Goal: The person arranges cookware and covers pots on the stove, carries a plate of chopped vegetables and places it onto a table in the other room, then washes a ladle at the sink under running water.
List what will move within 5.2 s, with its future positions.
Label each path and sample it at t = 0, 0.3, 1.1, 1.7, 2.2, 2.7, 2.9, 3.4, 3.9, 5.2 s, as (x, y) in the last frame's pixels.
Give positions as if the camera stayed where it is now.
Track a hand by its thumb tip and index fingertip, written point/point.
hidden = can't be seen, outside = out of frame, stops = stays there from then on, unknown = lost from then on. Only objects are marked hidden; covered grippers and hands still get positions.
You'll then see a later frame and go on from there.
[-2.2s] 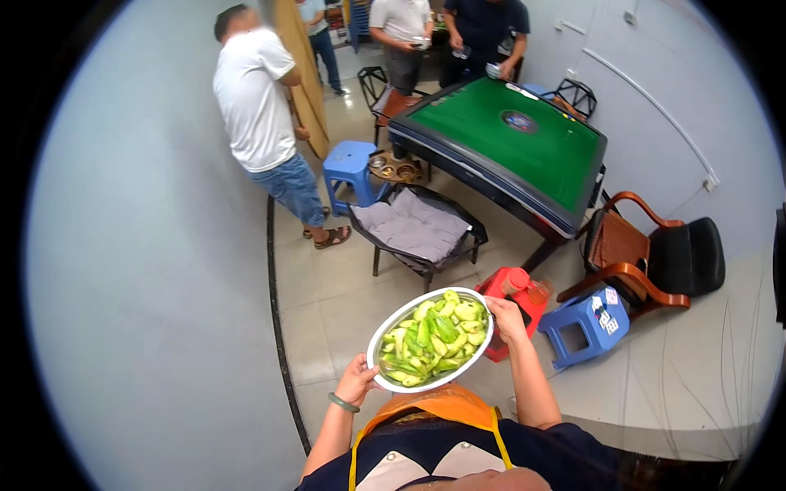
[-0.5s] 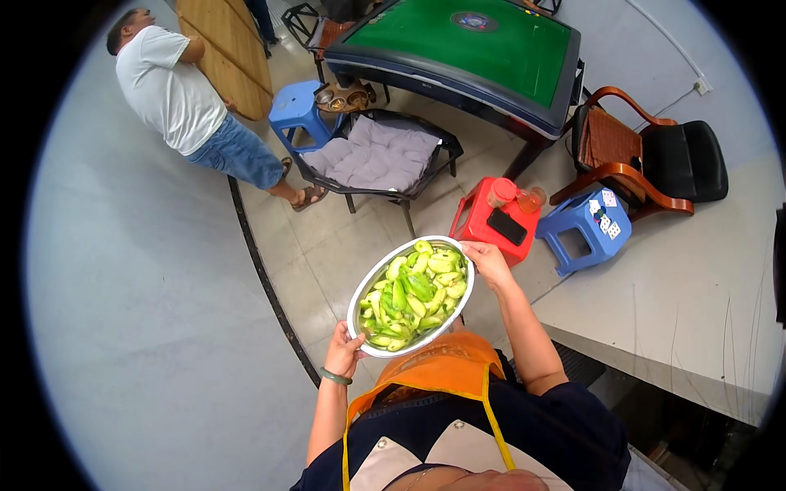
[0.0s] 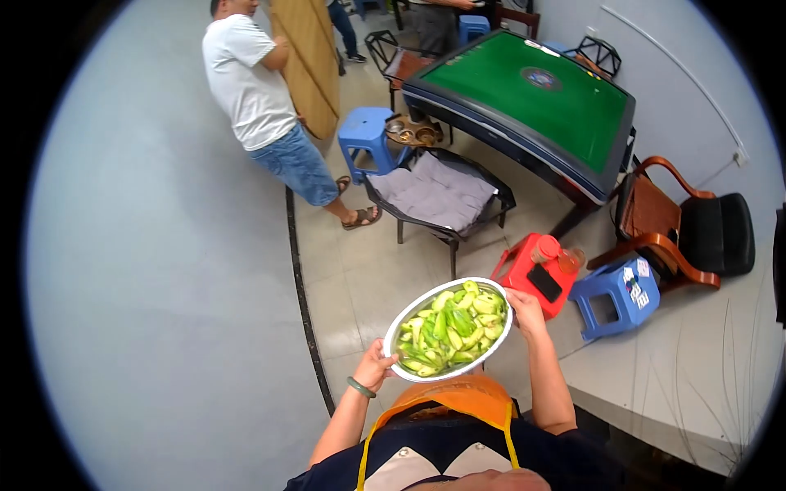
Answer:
left hand: (399, 355)/(393, 345) (398, 356)/(392, 346) (395, 356)/(390, 346) (391, 353)/(390, 345) (386, 351)/(388, 344) (387, 349)/(389, 343) stops

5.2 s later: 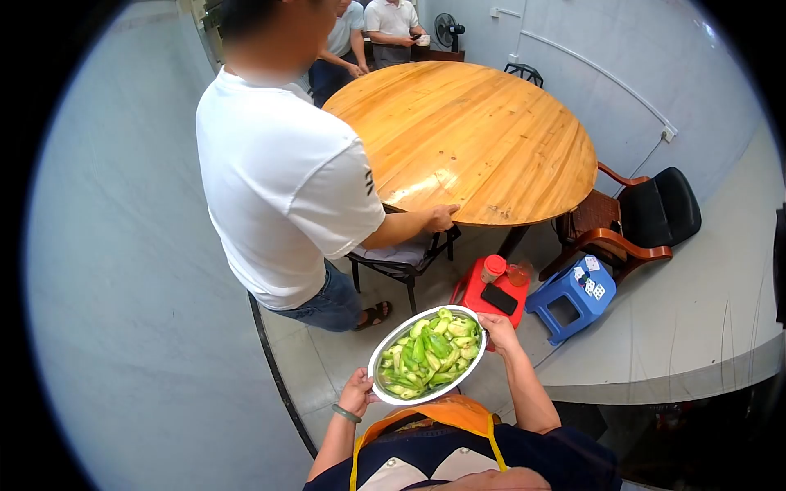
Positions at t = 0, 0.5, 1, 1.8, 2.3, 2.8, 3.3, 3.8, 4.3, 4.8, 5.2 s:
glass mug of tea: (518, 274) (518, 274) (518, 274) (518, 274) (518, 274) (518, 274) (518, 274) (514, 380) (542, 459) (587, 490) outside
left hand: (373, 377)/(375, 373) (373, 376)/(374, 372) (372, 373)/(374, 369) (372, 372)/(375, 368) (370, 369)/(372, 359) (374, 377)/(377, 366) outside (518, 487)/(517, 478) outside outside outside
right hand: (479, 316)/(472, 315) (480, 318)/(472, 317) (480, 318)/(474, 316) (482, 323)/(474, 320) (489, 329)/(473, 332) (497, 329)/(482, 334) (574, 438)/(570, 435) (535, 417)/(542, 402) (559, 486)/(573, 477) outside outside

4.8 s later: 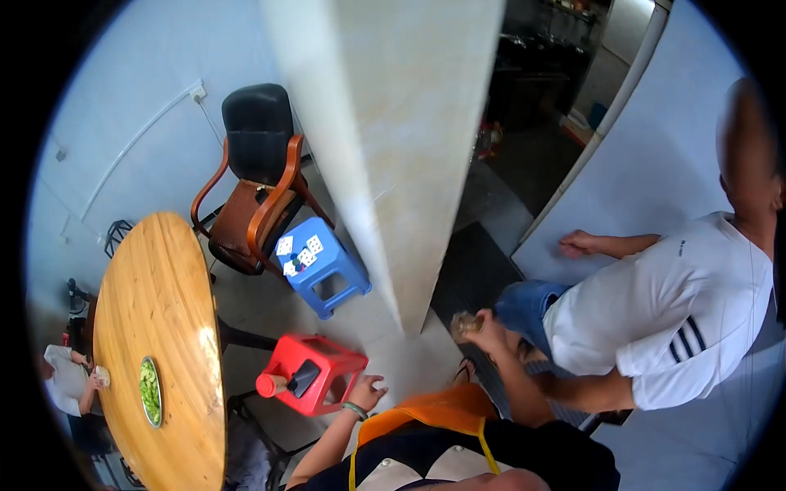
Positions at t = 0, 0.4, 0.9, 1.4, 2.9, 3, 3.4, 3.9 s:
glass mug of tea: (465, 327) (480, 323) (510, 218) (529, 138) (469, 24) (470, 22) hidden hidden
left hand: (388, 391)/(382, 380) (467, 349)/(461, 343) (491, 266)/(484, 264) (474, 241)/(462, 243) (519, 124)/(513, 132) (517, 117)/(512, 126) (510, 105)/(506, 114) (523, 114)/(521, 123)
right hand: (466, 337)/(480, 316) (485, 327)/(490, 305) (512, 230)/(514, 211) (534, 152)/(537, 143) (467, 25)/(466, 19) (467, 23)/(466, 17) (474, 15)/(470, 15) (493, 26)/(494, 30)

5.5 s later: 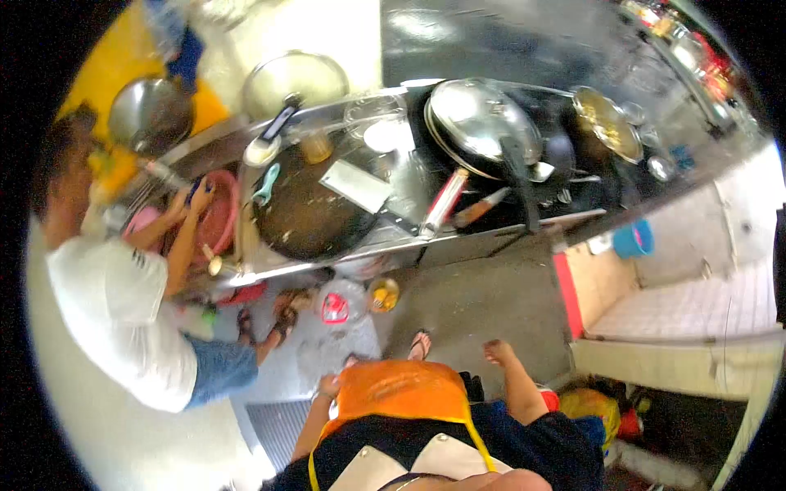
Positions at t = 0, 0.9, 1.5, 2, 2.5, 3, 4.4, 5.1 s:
left hand: (342, 377)/(339, 380) (344, 350)/(341, 349) (363, 347)/(359, 347) (438, 337)/(429, 333) (419, 384)/(409, 383) (379, 412)/(374, 411) (257, 367)/(256, 366) (190, 332)/(191, 331)
right hand: (488, 342)/(482, 344) (493, 352)/(490, 353) (525, 346)/(522, 349) (549, 305)/(545, 307) (511, 311)/(510, 319) (476, 310)/(474, 308) (321, 305)/(325, 308) (319, 319)/(318, 322)

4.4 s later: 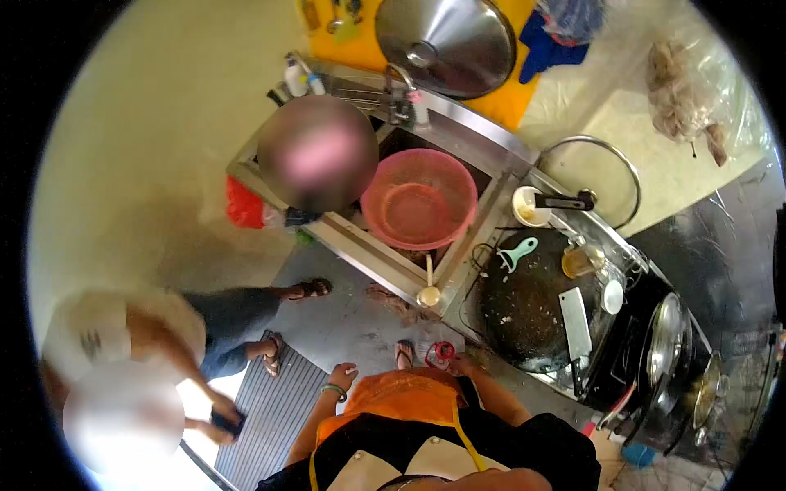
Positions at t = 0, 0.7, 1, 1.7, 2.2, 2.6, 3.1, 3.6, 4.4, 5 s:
steel ladle with black handle: hidden hidden hidden hidden hidden hidden (315, 166) (362, 172) (404, 197) (394, 199)
left hand: (357, 372)/(353, 366) (299, 272)/(299, 269) (272, 242)/(272, 241) (368, 226)/(369, 220) (382, 219)/(381, 214) (336, 207)/(338, 207) (261, 180)/(275, 170) (333, 194)/(340, 187) (427, 158)/(434, 163) (423, 134)/(432, 138)
right hand: (449, 359)/(448, 362) (448, 379)/(444, 378) (370, 309)/(374, 313) (414, 237)/(423, 237) (415, 238)/(424, 236) (407, 238)/(412, 239) (381, 130)/(387, 126) (404, 142)/(411, 145) (410, 169)/(421, 174) (407, 176)/(414, 177)

